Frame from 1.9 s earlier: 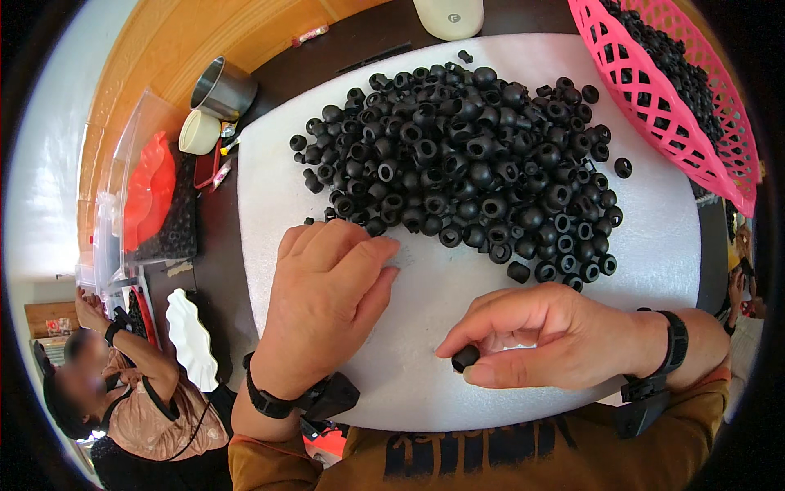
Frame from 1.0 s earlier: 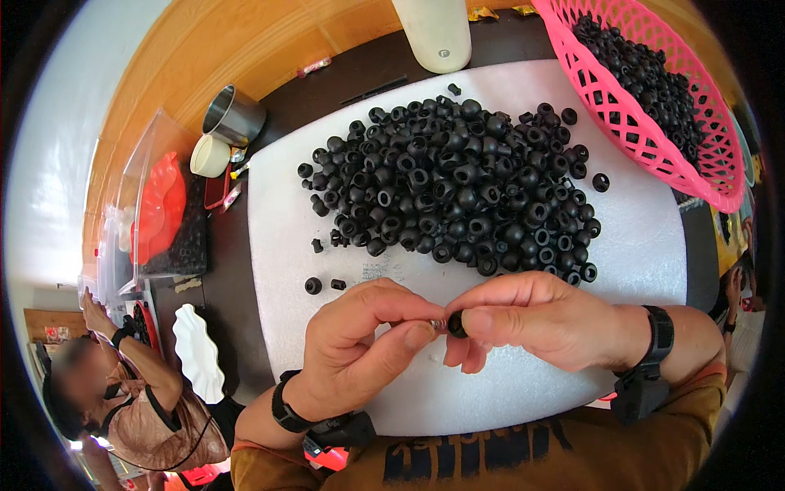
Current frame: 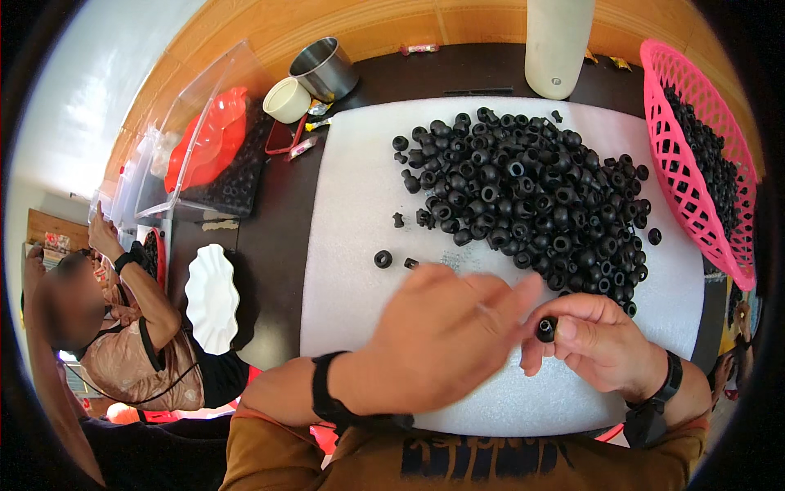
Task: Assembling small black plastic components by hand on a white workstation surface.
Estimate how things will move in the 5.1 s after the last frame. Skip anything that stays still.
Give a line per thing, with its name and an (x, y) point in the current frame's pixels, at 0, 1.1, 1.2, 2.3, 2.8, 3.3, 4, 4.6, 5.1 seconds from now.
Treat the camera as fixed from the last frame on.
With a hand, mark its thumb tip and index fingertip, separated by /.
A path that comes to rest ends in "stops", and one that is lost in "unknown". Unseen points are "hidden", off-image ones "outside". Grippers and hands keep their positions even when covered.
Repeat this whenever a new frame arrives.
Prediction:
black plastic ball shell: (547, 329) (546, 321) (542, 322) (530, 323) (529, 324) (529, 324) (526, 324) stops
small black plastic plunger: (399, 220) (456, 261) (467, 271) (513, 320) (506, 314) (508, 322) (511, 321) (511, 325) (514, 315)
small metal spring: (545, 325) (545, 317) (542, 318) (527, 320) (527, 322) (526, 322) hidden hidden hidden
left hand: (495, 316)/(530, 280) (438, 254)/(439, 243) (453, 268)/(453, 254) (495, 322)/(542, 297) (489, 318)/(506, 295) (492, 329)/(519, 302) (496, 327)/(522, 301) (489, 326)/(521, 303) (494, 323)/(523, 296)
right hand: (566, 319)/(523, 327) (565, 319)/(521, 319) (562, 318)/(518, 318) (549, 320)/(506, 311) (549, 323)/(507, 319) (548, 319)/(509, 321) (540, 327)/(511, 338) stops

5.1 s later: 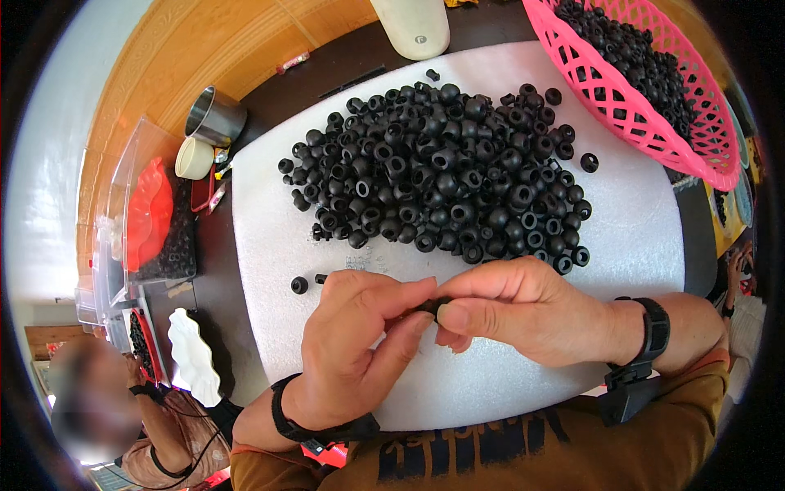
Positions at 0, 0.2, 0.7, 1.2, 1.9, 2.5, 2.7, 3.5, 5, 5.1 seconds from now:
black plastic ball shell: (442, 307) (444, 304) (441, 307) (428, 314) (429, 327) (433, 320) (431, 319) (435, 329) (427, 324) (429, 327)
small black plastic plunger: (429, 306) (427, 301) (423, 305) (418, 310) hidden hidden hidden hidden (419, 320) (422, 325)
left hand: (415, 317)/(429, 285) (416, 315)/(421, 281) (432, 321)/(429, 284) (416, 323)/(417, 284) (423, 334)/(428, 298) (426, 327)/(435, 289) (428, 326)/(432, 288) (438, 328)/(438, 298) (441, 329)/(417, 279) (440, 329)/(421, 283)
right hand: (449, 312)/(432, 332) (451, 310)/(432, 327) (456, 306)/(424, 320) (455, 299)/(421, 327) (445, 329)/(424, 357) (448, 317)/(441, 343) (446, 320)/(446, 337) (445, 324)/(425, 346) (445, 328)/(430, 350) (446, 335)/(434, 352)

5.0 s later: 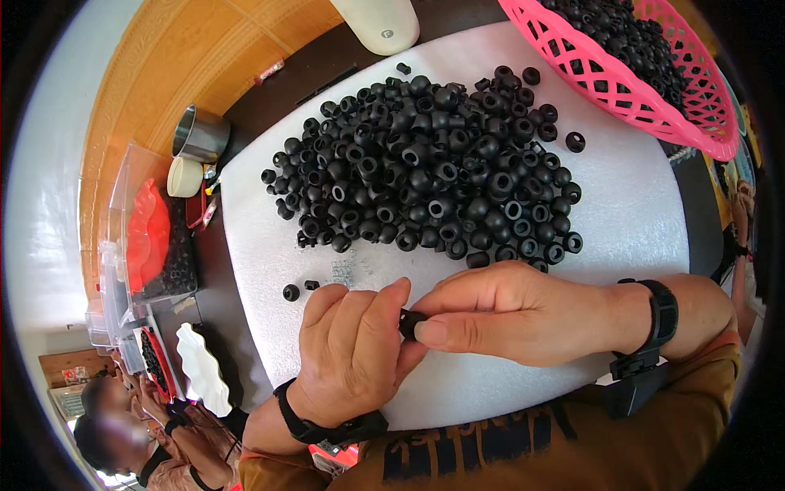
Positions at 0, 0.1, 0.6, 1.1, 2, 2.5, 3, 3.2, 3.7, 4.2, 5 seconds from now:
black plastic ball shell: (412, 325) (415, 328) (425, 319) (421, 319) (417, 314) (420, 337) (417, 346) (421, 351) (424, 348) (433, 359) hidden
black plastic ball shell: (291, 292) (291, 292) (291, 292) (291, 292) (291, 292) (291, 292) (291, 292) (291, 292) (291, 292) (291, 292) (343, 317)
small black plastic plunger: (404, 322) (408, 326) hidden hidden hidden hidden (410, 342) (414, 347) (417, 344) hidden hidden
left hand: (430, 328)/(399, 279) (429, 328)/(404, 283) (429, 318)/(416, 282) (431, 323)/(429, 263) (430, 321)/(417, 266) (423, 344)/(386, 344) (432, 348)/(384, 350) (433, 351)/(387, 353) (431, 347)/(393, 348) (423, 338)/(406, 355) (306, 299)/(298, 280)
right hand: (428, 329)/(418, 350) (429, 336)/(423, 352) (428, 330)/(426, 343) (428, 315)/(411, 336) (430, 319)/(414, 330) (426, 356)/(426, 355) (429, 360)/(436, 363) (430, 359)/(437, 364) (432, 349)/(431, 357) (441, 372)/(442, 361) (671, 32)/(590, 11)

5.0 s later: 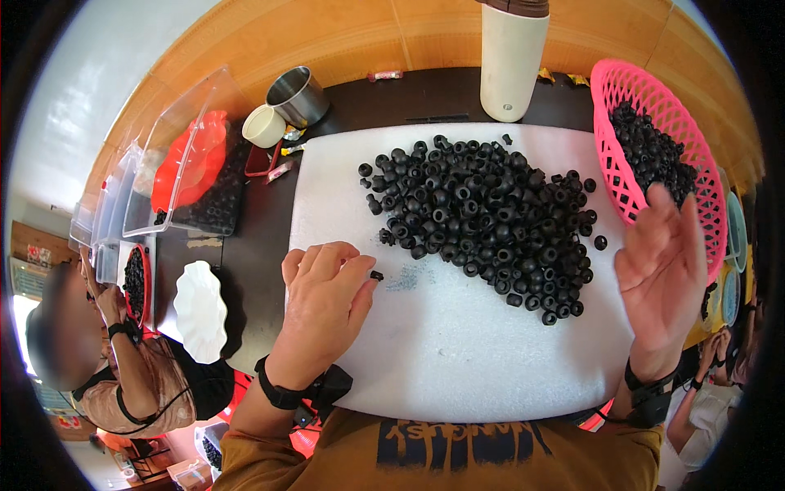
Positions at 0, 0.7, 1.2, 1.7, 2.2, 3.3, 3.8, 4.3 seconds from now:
black plastic ball shell: (407, 306) (477, 342) (497, 332) (521, 381) (513, 357) (489, 332) (502, 319) (499, 320)
small metal spring: hidden hidden hidden hidden hidden (484, 330) (500, 320) (496, 320)
left hand: (366, 284)/(369, 267) (464, 350)/(491, 317) (469, 344)/(502, 315) (376, 272)/(378, 255) (413, 289)/(419, 275) (467, 335)/(478, 322) (439, 321)/(457, 297) (371, 281)/(378, 272)
right hand: (690, 202)/(649, 179) (501, 360)/(472, 342) (494, 350)/(488, 331) (515, 389)/(509, 373) (512, 371)/(504, 360) (499, 329)/(475, 337) (514, 313)/(487, 320) (512, 318)/(483, 321)

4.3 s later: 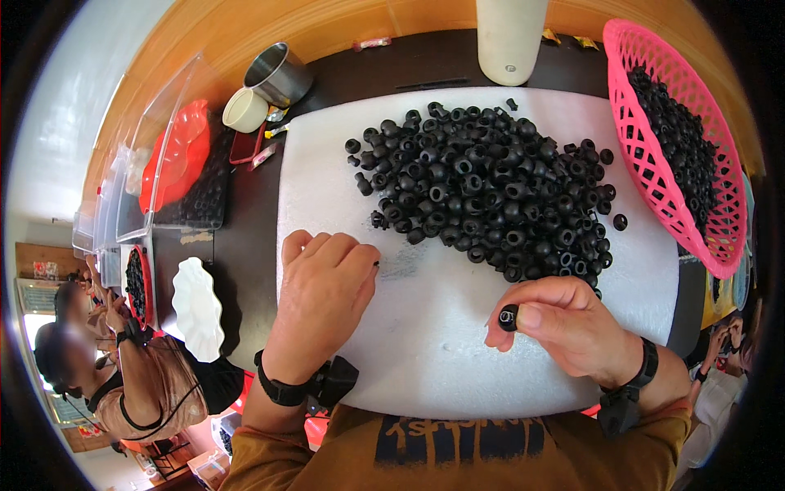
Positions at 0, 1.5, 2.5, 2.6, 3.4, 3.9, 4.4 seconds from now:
black plastic ball shell: (509, 318) (494, 316) (498, 312) (498, 312) (502, 325) (502, 325) (493, 328)
small black plastic plunger: (375, 264) (483, 318) (482, 308) (481, 308) (488, 324) stops
left hand: (366, 270)/(373, 260) (467, 323)/(491, 291) (467, 319)/(487, 284) (467, 319)/(484, 284) (459, 326)/(489, 302) (463, 325)/(494, 305) (482, 331)/(500, 296)
right hand: (523, 315)/(491, 317) (500, 323)/(480, 322) (503, 324)/(489, 319) (504, 323)/(488, 318) (497, 343)/(510, 321) (494, 346)/(503, 326) (510, 321)/(481, 333)

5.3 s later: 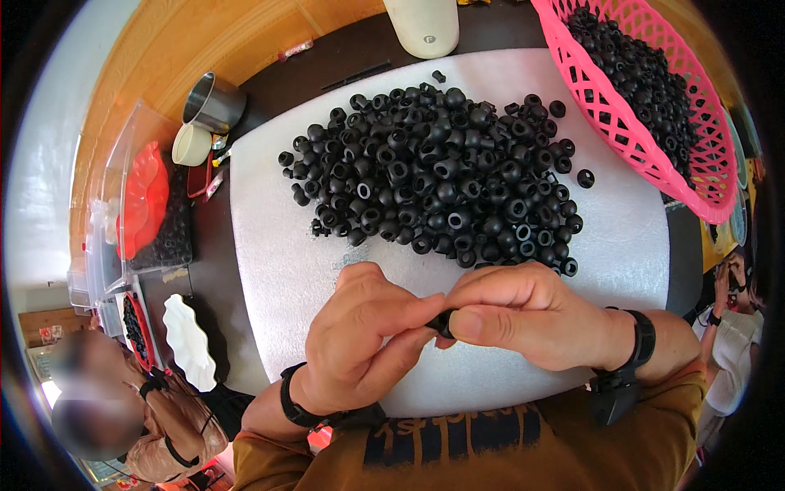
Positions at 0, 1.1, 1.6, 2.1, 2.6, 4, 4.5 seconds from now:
black plastic ball shell: (448, 323) (444, 320) (443, 319) (446, 322) (440, 325) (441, 338) (452, 356)
left hand: (426, 330)/(439, 300) (437, 330)/(439, 292) (441, 320)/(446, 283) (447, 324)/(448, 282) (435, 329)/(423, 304) (442, 345)/(424, 328) (460, 365)/(436, 351)
right hand: (460, 321)/(438, 340) (457, 322)/(429, 333) (461, 315)/(426, 325) (461, 311)/(430, 318) (448, 334)/(435, 330) (447, 337)/(437, 353) (464, 355)/(453, 361)

